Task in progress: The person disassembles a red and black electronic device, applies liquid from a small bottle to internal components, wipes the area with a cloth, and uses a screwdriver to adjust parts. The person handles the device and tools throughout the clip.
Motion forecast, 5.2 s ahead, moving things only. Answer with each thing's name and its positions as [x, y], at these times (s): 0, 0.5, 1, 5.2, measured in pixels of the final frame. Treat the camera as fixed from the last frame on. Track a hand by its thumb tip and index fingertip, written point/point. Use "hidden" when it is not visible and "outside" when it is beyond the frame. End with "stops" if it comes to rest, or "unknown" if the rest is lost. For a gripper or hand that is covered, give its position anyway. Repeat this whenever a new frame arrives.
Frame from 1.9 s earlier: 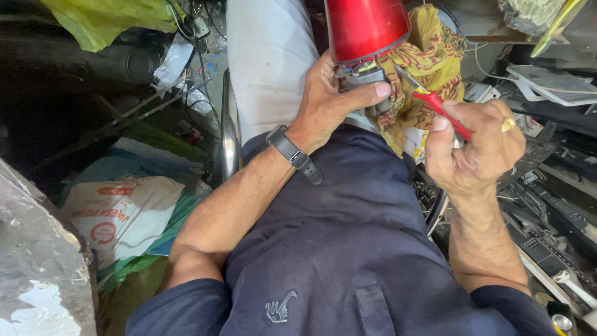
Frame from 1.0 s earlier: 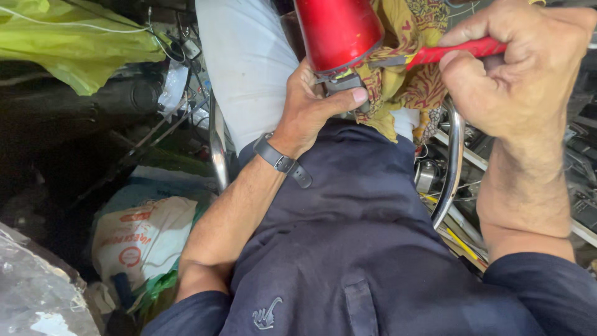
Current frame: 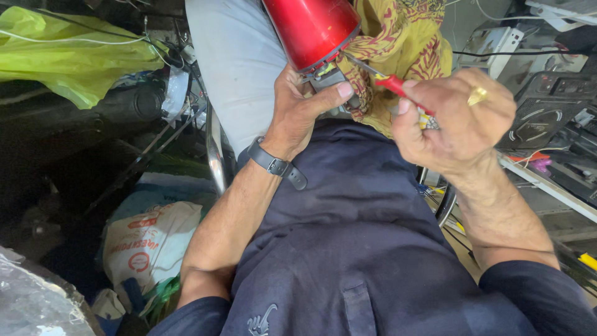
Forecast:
red and black hair dryer: [312, 34] [301, 31] [311, 39] outside
red-handled screwdriver: [392, 84] [375, 90] [409, 73] hidden
yellow patterned cloth: [399, 49] [396, 51] [391, 54] outside
left hand: [347, 92]/[337, 54] [342, 89]/[330, 50] [345, 96]/[332, 54] [332, 72]/[332, 32]
right hand: [403, 94]/[412, 88] [392, 106]/[396, 99] [427, 75]/[433, 69] [426, 70]/[500, 11]

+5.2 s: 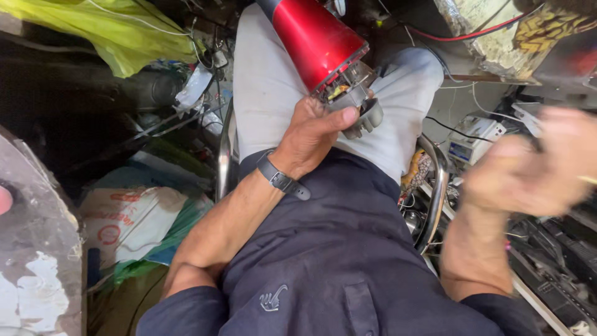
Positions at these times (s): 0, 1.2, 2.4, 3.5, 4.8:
red and black hair dryer: [320, 47] [321, 56] [316, 60] [383, 62] [427, 86]
left hand: [351, 114]/[358, 84] [350, 119]/[354, 84] [354, 121]/[354, 87] [378, 117]/[382, 81] [417, 145]/[407, 103]
right hand: [424, 133]/[485, 107] [399, 135]/[396, 114] [420, 157]/[418, 153] [395, 140]/[386, 101] [454, 143]/[398, 114]

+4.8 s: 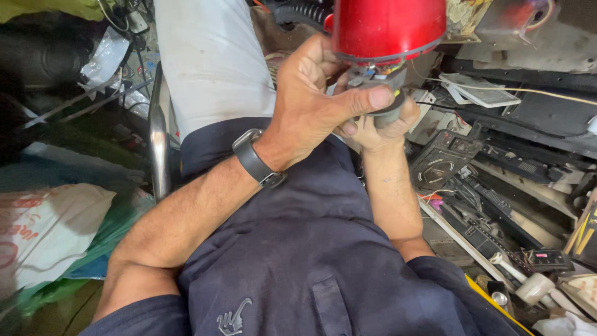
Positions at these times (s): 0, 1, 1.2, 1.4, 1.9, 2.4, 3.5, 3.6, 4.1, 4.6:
red and black hair dryer: [387, 30] [396, 35] [395, 58] [392, 51] [374, 42] [362, 44] [355, 33] [351, 31] [353, 30] [355, 39]
left hand: [384, 93]/[369, 49] [360, 104]/[384, 88] [372, 127]/[383, 107] [376, 119]/[386, 98] [368, 100]/[376, 78] [359, 104]/[367, 79] [356, 88]/[365, 66] [358, 88]/[367, 66] [358, 91]/[364, 64] [360, 97]/[367, 74]
right hand: [412, 96]/[355, 69] [420, 121]/[360, 82] [426, 117]/[370, 76] [415, 116]/[361, 81] [398, 109]/[345, 89] [363, 134]/[344, 106] [352, 116]/[354, 94] [349, 114]/[356, 89] [345, 115]/[365, 83] [355, 119]/[366, 87]

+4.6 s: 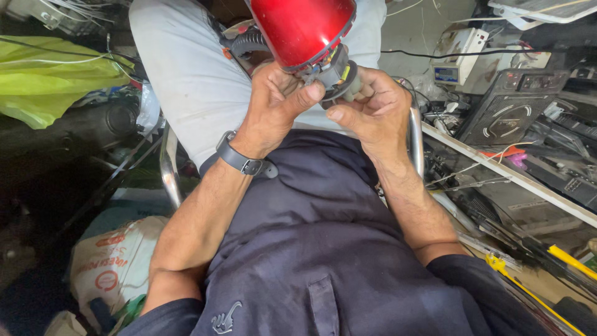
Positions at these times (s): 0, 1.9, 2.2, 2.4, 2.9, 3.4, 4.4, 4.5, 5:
red and black hair dryer: [303, 30] [274, 20] [278, 27] [285, 34] [291, 39] [292, 33] stops
small white Epson bottle: hidden hidden hidden [423, 91] [406, 88] [411, 92] [407, 88] stops
left hand: [321, 90]/[329, 61] [301, 85]/[305, 47] [303, 85]/[308, 50] [308, 87]/[311, 55] [319, 90]/[319, 57] [323, 89]/[320, 58] stops

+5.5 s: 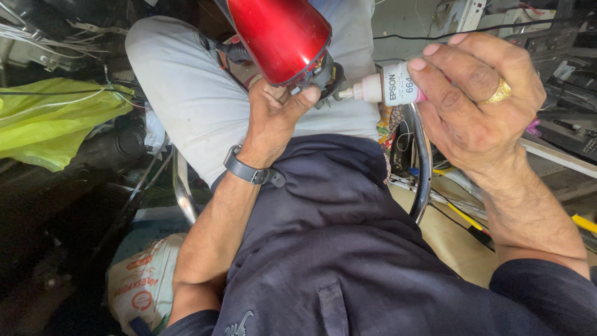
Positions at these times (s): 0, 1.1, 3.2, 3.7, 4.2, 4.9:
red and black hair dryer: [282, 41] [281, 40] [260, 29] [235, 24] [250, 32] [256, 47]
left hand: [319, 94]/[312, 63] [318, 95]/[313, 63] [304, 90]/[301, 62] [286, 88]/[295, 55] [294, 89]/[293, 56] [304, 100]/[299, 65]

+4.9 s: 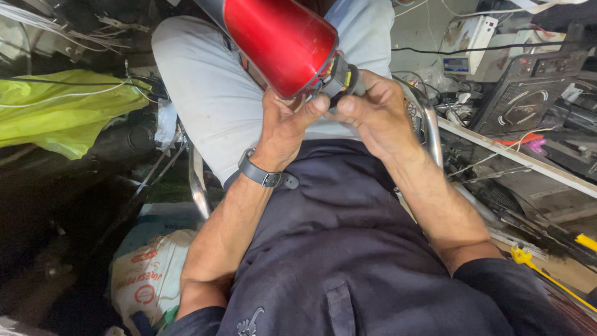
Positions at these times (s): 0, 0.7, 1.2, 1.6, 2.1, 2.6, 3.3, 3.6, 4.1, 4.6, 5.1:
red and black hair dryer: [282, 49] [263, 39] [257, 37] [237, 22] [210, 18] [237, 9] [240, 100] [249, 99] [264, 102] [266, 108] [265, 102]
left hand: [326, 102]/[322, 68] [316, 91]/[310, 61] [311, 93]/[305, 59] [283, 98]/[303, 55] [261, 74]/[307, 57] [251, 99]/outside [293, 98]/[201, 57] [287, 95]/[207, 63] [282, 106]/[230, 69] [292, 102]/[234, 71] [298, 102]/[227, 71]
right hand: [346, 101]/[335, 79] [386, 134]/[380, 124] [399, 119]/[370, 129] [341, 129]/[329, 2] [346, 89]/outside outside [298, 131]/[253, 61] [324, 122]/[282, 59] [311, 127]/[301, 70] [312, 127]/[309, 83] [311, 118]/[301, 54]

